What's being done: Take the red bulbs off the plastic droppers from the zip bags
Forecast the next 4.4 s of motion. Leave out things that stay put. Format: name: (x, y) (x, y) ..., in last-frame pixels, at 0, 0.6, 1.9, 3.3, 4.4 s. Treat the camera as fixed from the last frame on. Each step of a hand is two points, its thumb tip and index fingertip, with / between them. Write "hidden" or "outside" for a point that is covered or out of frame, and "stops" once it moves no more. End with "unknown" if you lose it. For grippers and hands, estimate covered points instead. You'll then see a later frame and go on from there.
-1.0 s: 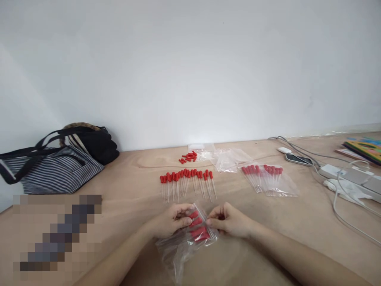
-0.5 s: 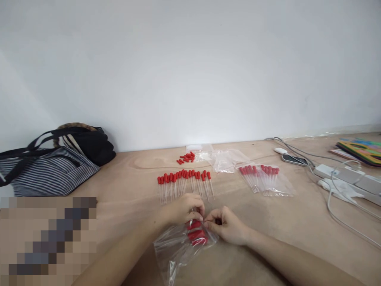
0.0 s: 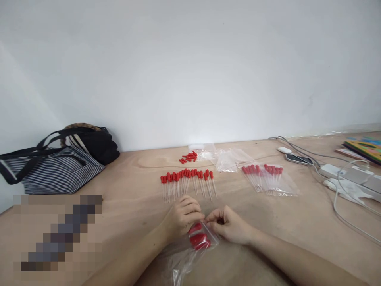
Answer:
clear zip bag: (188, 250) (188, 249) (191, 247) (199, 230) (204, 228)
bunch of red-bulb droppers: hidden hidden hidden (206, 225) (235, 187)
left hand: (201, 217)/(204, 220) (199, 220)/(205, 222) (204, 218)/(202, 225) (192, 232)/(204, 215) (197, 231)/(204, 218)
right hand: (207, 229)/(205, 233) (214, 228)/(210, 231) (212, 231)/(214, 230) (212, 240)/(203, 230) (234, 175)/(236, 176)

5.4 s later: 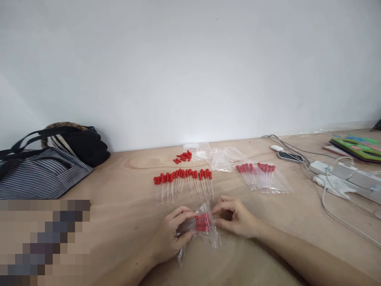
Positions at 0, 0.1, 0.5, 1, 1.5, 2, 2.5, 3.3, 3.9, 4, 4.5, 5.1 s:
clear zip bag: (198, 229) (198, 229) (197, 232) (196, 233) (194, 234) (195, 231) (199, 228) (199, 228) (187, 240) (179, 232) (134, 194) (133, 197)
bunch of red-bulb droppers: (194, 225) (194, 225) (197, 228) (200, 229) (196, 230) (201, 227) (215, 223) (230, 205) (221, 188) (218, 184) stops
left hand: (192, 232)/(199, 218) (192, 233)/(200, 218) (193, 238)/(204, 223) (193, 238)/(204, 225) (191, 236)/(202, 219) (190, 237)/(200, 219) (193, 240)/(201, 220) (192, 240)/(199, 220) (181, 245)/(177, 233) (179, 229)/(171, 221) (137, 193)/(128, 191) (174, 208)/(175, 203)
right hand: (214, 223)/(211, 219) (211, 228)/(207, 220) (208, 236)/(211, 223) (211, 234)/(210, 228) (206, 235)/(200, 227) (210, 231)/(207, 228) (224, 225)/(215, 226) (238, 212)/(234, 206) (219, 178)/(222, 179) (216, 176)/(218, 176) (209, 174)/(215, 169) (222, 172)/(227, 171)

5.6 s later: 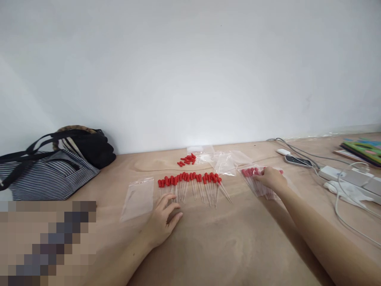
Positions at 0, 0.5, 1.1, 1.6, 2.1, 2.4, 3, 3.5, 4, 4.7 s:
clear zip bag: (256, 182) (232, 189) (185, 238) (186, 245) (184, 248) (184, 249) (188, 251) (188, 250) stops
left hand: (178, 212)/(180, 210) (185, 205)/(185, 199) (193, 213)/(197, 202) (204, 217)/(213, 218) (205, 217)/(205, 227) (204, 216)/(206, 226) (205, 216)/(208, 227) (206, 217)/(208, 227) (206, 216)/(208, 226) (208, 219)/(210, 228)
right hand: (253, 176)/(260, 179) (234, 176)/(240, 186) (207, 216)/(209, 214) (208, 226)/(212, 234) (216, 230)/(213, 232) (214, 233)/(211, 235) (212, 231)/(214, 232) (214, 231)/(214, 234) (213, 233)/(216, 236) (213, 230)/(214, 234)

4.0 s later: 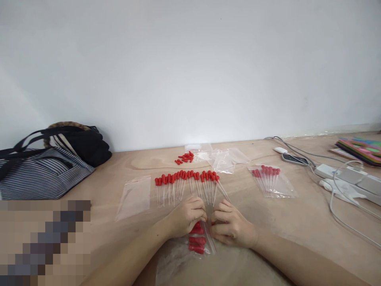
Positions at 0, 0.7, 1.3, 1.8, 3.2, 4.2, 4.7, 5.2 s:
clear zip bag: (186, 252) (186, 251) (188, 243) (195, 232) (199, 228) stops
bunch of red-bulb droppers: hidden hidden hidden (195, 227) (212, 216) (230, 185) (223, 185) (222, 184)
left hand: (203, 214)/(205, 225) (205, 218)/(207, 227) (204, 220)/(209, 224) (197, 245)/(206, 221) (196, 237)/(201, 227) (195, 238)/(204, 229) (197, 238)/(202, 227) (190, 229)/(196, 230)
right hand: (211, 232)/(214, 235) (211, 228)/(211, 232) (216, 220)/(216, 226) (214, 227)/(211, 231) (218, 213)/(226, 217) (226, 177)/(226, 175) (221, 172)/(222, 172) (230, 201)/(230, 202)

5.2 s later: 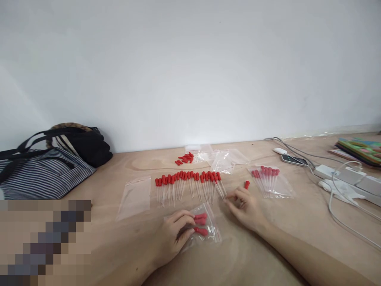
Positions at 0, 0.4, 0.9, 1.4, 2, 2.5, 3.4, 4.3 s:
clear zip bag: (198, 227) (198, 227) (197, 226) (195, 225) (195, 224) (197, 226) (195, 225) (155, 203)
red-bulb dropper: (243, 195) (252, 190) (229, 184) stops
bunch of red-bulb droppers: (193, 226) (193, 226) (193, 226) (193, 225) (194, 223) (199, 224) (208, 214) (232, 183)
left hand: (190, 229)/(195, 229) (190, 229)/(196, 230) (191, 229)/(197, 230) (191, 227)/(195, 228) (191, 223)/(193, 229) (191, 227)/(194, 230) (189, 229)/(192, 229) (154, 204)/(147, 204)
right hand: (229, 201)/(230, 202) (248, 194)/(243, 185) (225, 179)/(224, 174) (216, 220)/(215, 223) (203, 235)/(202, 219) (206, 235)/(208, 224) (211, 210)/(213, 208) (226, 179)/(229, 177)

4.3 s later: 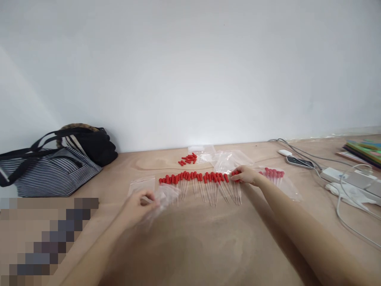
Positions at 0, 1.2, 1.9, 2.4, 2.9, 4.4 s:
clear zip bag: (160, 203) (140, 194) stops
clear zip bag of droppers: (282, 182) (277, 183) (200, 223) (192, 232) (190, 237) (191, 241)
left hand: (159, 203)/(152, 204) (180, 211)/(182, 206) (196, 204)/(195, 197) (195, 214)/(200, 213) (210, 217)/(207, 220) (207, 215)/(208, 223)
right hand: (230, 180)/(232, 178) (265, 177)/(272, 178) (203, 218)/(206, 200) (209, 222)/(214, 230) (211, 220)/(219, 233) (213, 221)/(217, 232)

